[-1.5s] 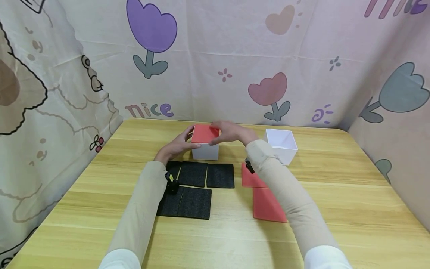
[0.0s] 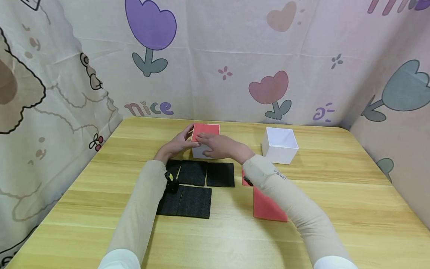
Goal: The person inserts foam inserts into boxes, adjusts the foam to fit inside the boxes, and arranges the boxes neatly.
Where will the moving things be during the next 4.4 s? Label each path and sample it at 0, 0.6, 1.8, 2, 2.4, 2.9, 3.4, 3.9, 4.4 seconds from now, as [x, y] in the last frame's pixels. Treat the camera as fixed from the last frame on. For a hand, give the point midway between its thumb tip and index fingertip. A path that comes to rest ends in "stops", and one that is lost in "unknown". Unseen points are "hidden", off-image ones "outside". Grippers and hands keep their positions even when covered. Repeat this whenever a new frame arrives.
right hand: [194, 147] [194, 147] [195, 141] [200, 140] [201, 141] [193, 141] [192, 140] [192, 140] [194, 143]

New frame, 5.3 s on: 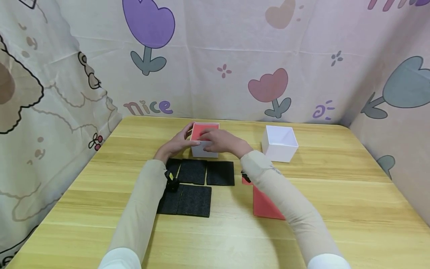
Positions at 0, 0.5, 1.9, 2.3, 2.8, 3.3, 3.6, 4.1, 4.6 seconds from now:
red foam square: [266, 205] [266, 205] [266, 205] [273, 200] [275, 199] [267, 185] [258, 174] [251, 165] [242, 155]
right hand: [196, 145] [215, 147] [273, 198] [274, 204] [274, 202] [268, 187] [261, 178] [255, 168] [247, 157]

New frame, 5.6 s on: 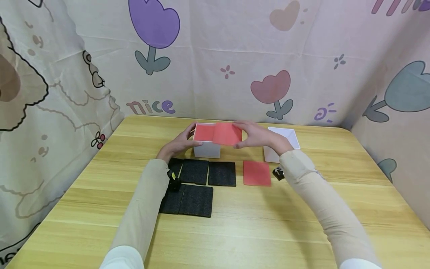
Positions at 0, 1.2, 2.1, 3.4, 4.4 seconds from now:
red foam square: [228, 134] [208, 132] [208, 128] [206, 129] [201, 133]
right hand: [229, 135] [208, 131] [194, 144] [196, 143] [195, 141]

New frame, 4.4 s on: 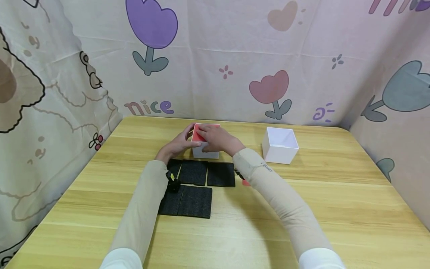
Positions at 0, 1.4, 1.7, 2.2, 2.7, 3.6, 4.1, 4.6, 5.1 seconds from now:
right hand: [194, 141] [193, 148] [193, 147] [205, 141] [205, 141] [210, 146] [211, 146] [233, 155] [254, 172]

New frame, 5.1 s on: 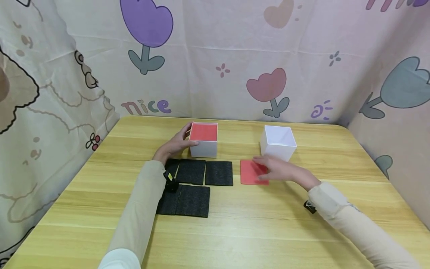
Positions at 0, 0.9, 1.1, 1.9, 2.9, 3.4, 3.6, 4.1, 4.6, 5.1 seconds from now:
red foam square: [253, 173] [255, 175] [255, 175] [251, 165] [230, 149] [220, 137] [215, 133] [206, 132] stops
right hand: [251, 170] [256, 178] [256, 177] [252, 166] [231, 150] [220, 136] [215, 133] [205, 132] [201, 132] [201, 132]

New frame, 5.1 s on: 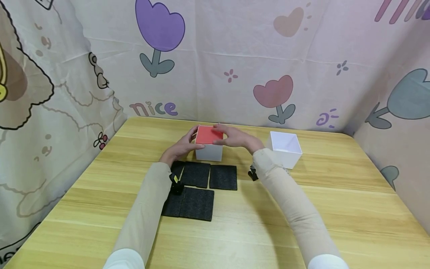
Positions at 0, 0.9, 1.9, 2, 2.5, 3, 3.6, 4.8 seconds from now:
right hand: [208, 135] [205, 136] [191, 146] [192, 146] [193, 141] [196, 142] [196, 143] [199, 149]

